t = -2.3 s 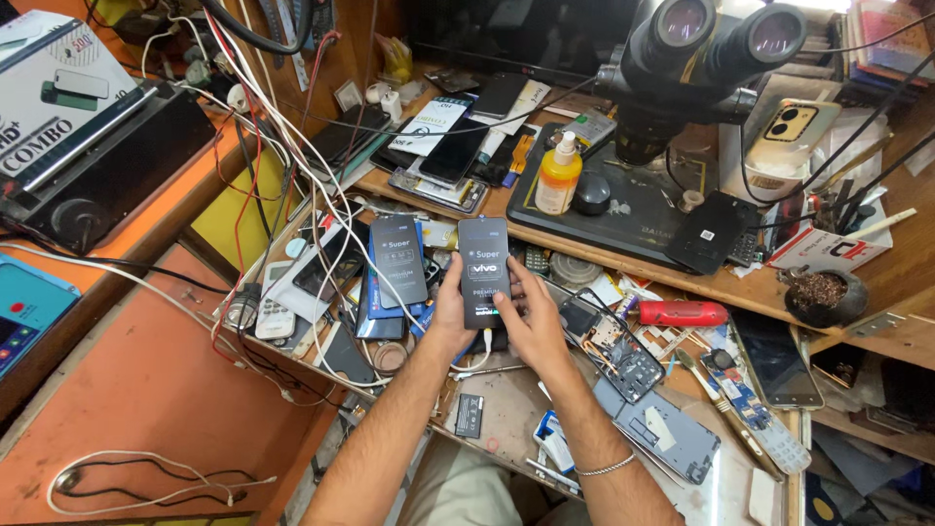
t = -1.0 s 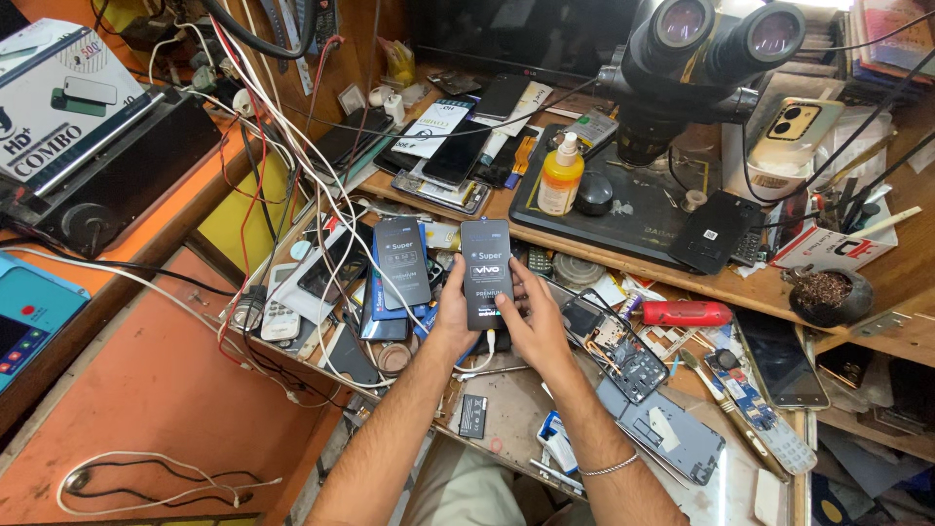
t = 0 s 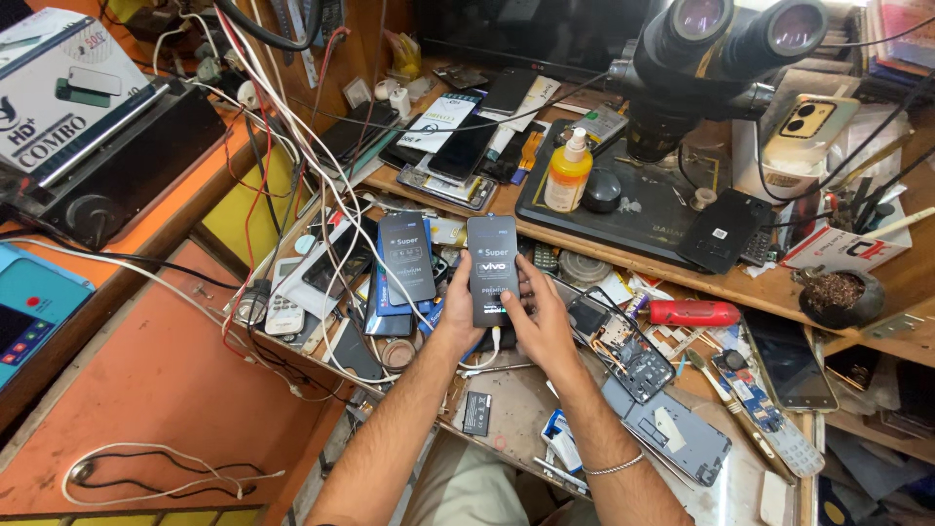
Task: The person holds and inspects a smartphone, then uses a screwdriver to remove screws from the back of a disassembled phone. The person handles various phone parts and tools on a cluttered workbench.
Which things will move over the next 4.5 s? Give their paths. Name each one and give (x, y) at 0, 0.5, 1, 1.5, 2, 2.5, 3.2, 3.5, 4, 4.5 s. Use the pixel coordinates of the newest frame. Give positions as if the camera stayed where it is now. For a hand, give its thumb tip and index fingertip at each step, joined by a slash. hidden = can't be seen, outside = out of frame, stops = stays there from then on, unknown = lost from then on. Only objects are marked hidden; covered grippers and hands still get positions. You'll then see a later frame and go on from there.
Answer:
left hand: (463, 250)/(515, 256) (464, 250)/(512, 254) (464, 251)/(514, 256) (463, 251)/(514, 258) (465, 250)/(513, 255) (468, 252)/(514, 257) (495, 266)/(509, 259) (499, 267)/(513, 260) (500, 268)/(510, 260) (492, 262)/(522, 265)
right hand: (504, 295)/(518, 256) (504, 295)/(519, 257) (504, 296)/(520, 257) (505, 295)/(519, 256) (505, 295)/(519, 257) (504, 295)/(518, 256) (460, 341)/(453, 293) (481, 319)/(488, 268) (471, 337)/(469, 290) (467, 345)/(464, 313)

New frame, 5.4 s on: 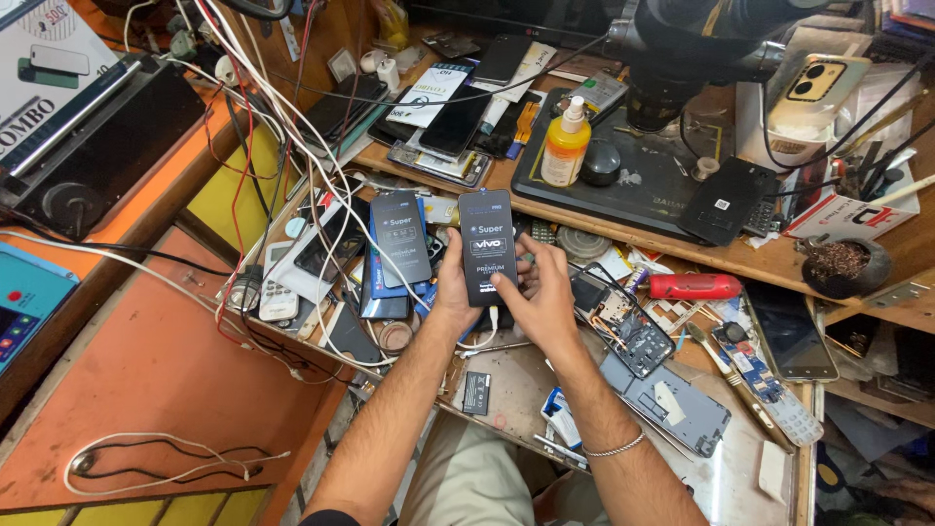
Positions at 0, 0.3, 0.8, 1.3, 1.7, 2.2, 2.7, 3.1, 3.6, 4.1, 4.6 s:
right hand: (497, 279)/(524, 237) (495, 280)/(518, 237) (496, 279)/(516, 237) (498, 280)/(519, 237) (497, 279)/(518, 237) (507, 273)/(518, 239) (515, 267)/(519, 239) (514, 268)/(520, 238) (512, 268)/(520, 236) (503, 277)/(519, 235) (502, 280)/(520, 234)

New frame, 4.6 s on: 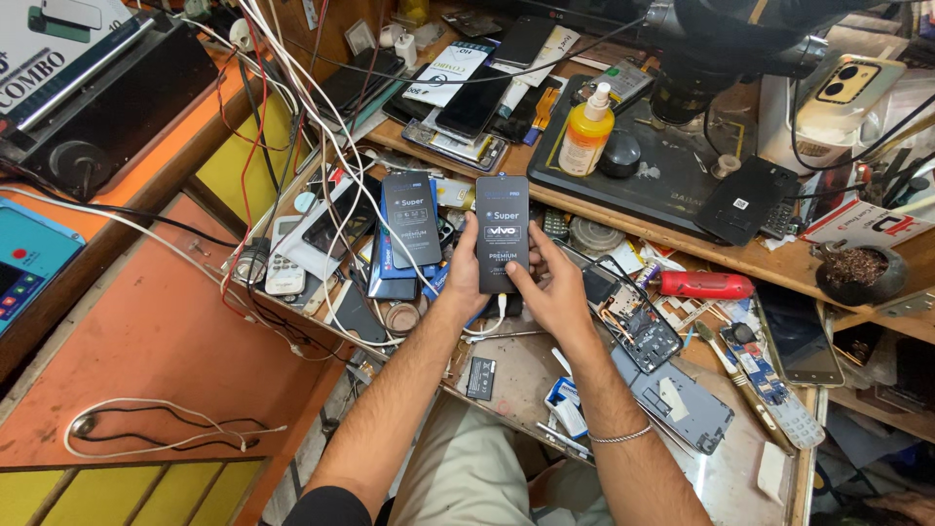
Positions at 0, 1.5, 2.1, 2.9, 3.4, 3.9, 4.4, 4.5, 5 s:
right hand: (510, 267)/(531, 221) (510, 267)/(530, 223) (510, 267)/(530, 223) (517, 264)/(530, 223) (519, 264)/(531, 224) (519, 264)/(531, 224) (532, 261)/(548, 225) (558, 251)/(569, 225) (573, 256)/(568, 254)

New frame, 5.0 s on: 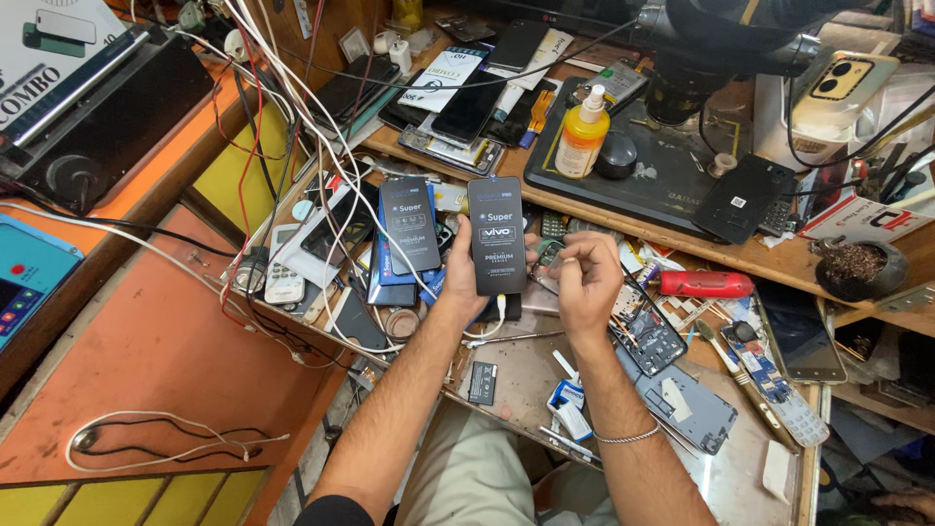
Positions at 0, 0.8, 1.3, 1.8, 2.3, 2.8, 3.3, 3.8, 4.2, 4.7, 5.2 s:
right hand: (571, 257)/(566, 255) (513, 269)/(544, 226) (513, 264)/(529, 228) (516, 264)/(530, 227) (517, 268)/(533, 231) (516, 270)/(526, 234) stops

